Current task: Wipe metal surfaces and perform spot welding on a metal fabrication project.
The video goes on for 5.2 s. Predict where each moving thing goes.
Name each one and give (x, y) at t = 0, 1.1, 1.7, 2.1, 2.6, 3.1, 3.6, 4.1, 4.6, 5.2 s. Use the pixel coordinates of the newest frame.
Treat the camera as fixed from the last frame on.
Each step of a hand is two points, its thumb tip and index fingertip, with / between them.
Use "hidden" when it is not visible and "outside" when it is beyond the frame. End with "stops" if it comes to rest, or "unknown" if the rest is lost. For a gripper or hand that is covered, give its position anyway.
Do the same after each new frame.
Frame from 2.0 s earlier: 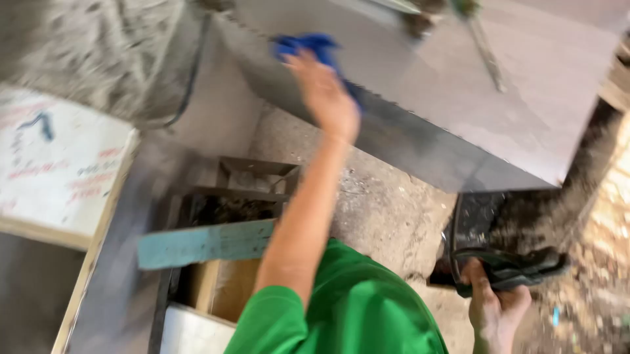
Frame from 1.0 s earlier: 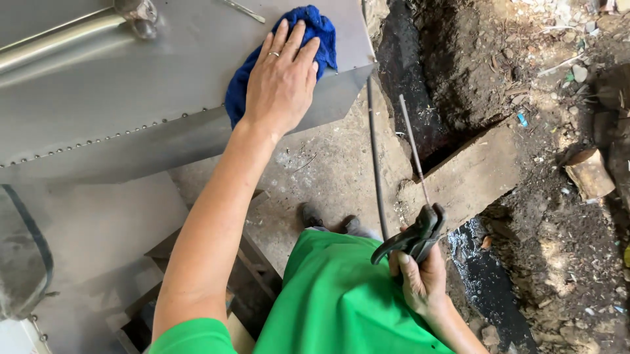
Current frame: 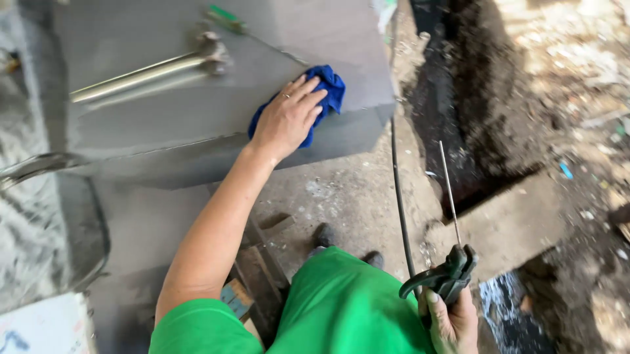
blue cloth: (305, 98) (265, 73) (333, 67) (344, 83) stops
black welding electrode holder with rod: (449, 278) (415, 266) (395, 258) (399, 249) (405, 251) (403, 251) (395, 246) stops
left hand: (317, 109)/(319, 91) (222, 28)/(222, 27) (346, 97)/(344, 78) (375, 228)/(380, 222) (378, 259)/(387, 240) (371, 256)/(382, 242) stops
right hand: (431, 292)/(435, 269) (402, 282)/(406, 275) (383, 275)/(394, 259) (388, 268)/(395, 259) (387, 269)/(398, 262) (388, 269)/(404, 247) (382, 264)/(392, 254) (383, 264)/(392, 258) (383, 265)/(390, 260) (384, 263)/(388, 254)

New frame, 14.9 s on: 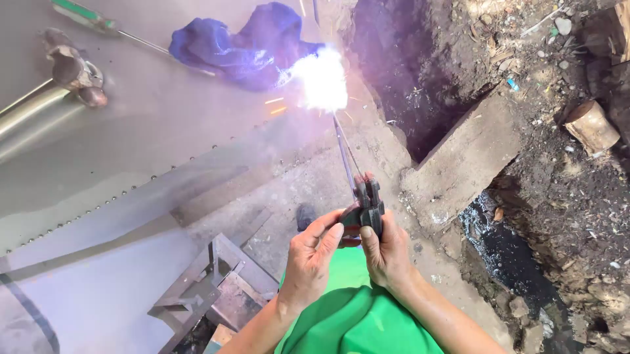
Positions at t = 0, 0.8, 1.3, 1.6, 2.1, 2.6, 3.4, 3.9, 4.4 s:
blue cloth: (246, 50) (246, 50) (243, 55) (305, 63) (310, 62) (314, 58) (315, 55) (315, 55) (322, 69)
black welding electrode holder with rod: (368, 206) (367, 208) (389, 201) (405, 195) (411, 188) (408, 180) stops
left hand: (338, 228)/(351, 212) (337, 230)/(348, 214) (222, 68)/(209, 26) (301, 71)/(308, 52) (309, 87)/(321, 60) (308, 85)/(321, 66) (318, 81)/(326, 59) (317, 84)/(327, 60) (318, 100)/(325, 78)
right hand: (362, 228)/(364, 216) (362, 228)/(364, 218) (385, 222)/(377, 216) (401, 216)/(391, 214) (405, 210)/(395, 206) (401, 203)/(392, 201) stops

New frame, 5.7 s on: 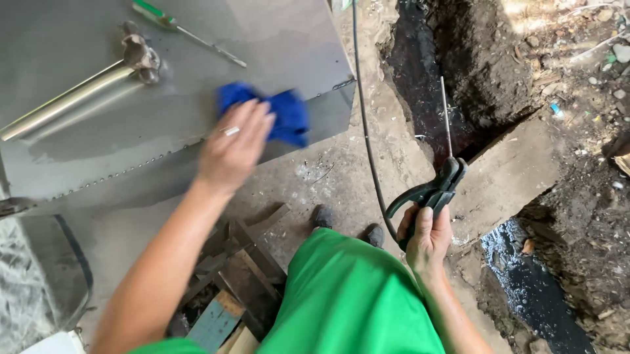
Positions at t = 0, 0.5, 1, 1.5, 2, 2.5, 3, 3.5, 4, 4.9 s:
blue cloth: (268, 111) (168, 150) (75, 101) (61, 115) (61, 115) (204, 103) (267, 43) (267, 54) stops
black welding electrode holder with rod: (437, 191) (386, 204) (363, 208) (349, 202) (384, 212) (427, 169) (444, 149) (448, 143) (416, 168) (423, 157)
left hand: (265, 125)/(270, 112) (167, 163)/(167, 150) (134, 139)/(95, 111) (311, 237)/(322, 218) (174, 163)/(170, 158) (186, 119)/(186, 109) (289, 60)/(273, 53) (325, 104)/(304, 79) (396, 188)/(391, 187) (417, 169)/(412, 156)
right hand: (428, 210)/(418, 204) (380, 227)/(379, 222) (359, 229)/(363, 229) (347, 228)/(358, 224) (374, 239)/(373, 227) (433, 187)/(425, 184) (455, 164)/(439, 161) (460, 157)/(442, 154) (433, 176)/(423, 165) (427, 180)/(424, 170)

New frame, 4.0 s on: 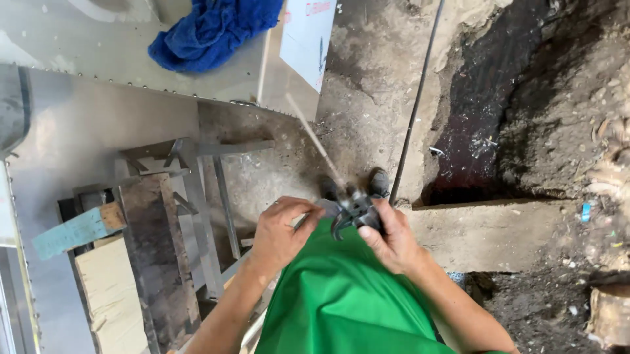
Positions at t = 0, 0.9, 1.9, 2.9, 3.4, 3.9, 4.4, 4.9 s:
black welding electrode holder with rod: (356, 209) (363, 205) (352, 211) (344, 206) stops
left hand: (318, 215)/(315, 210) (331, 214)/(340, 200) (318, 231)/(332, 213) (317, 228)/(328, 218) stops
right hand: (362, 228)/(368, 211) (359, 227)/(369, 215) (345, 228)/(344, 226) (336, 225)/(341, 223) stops

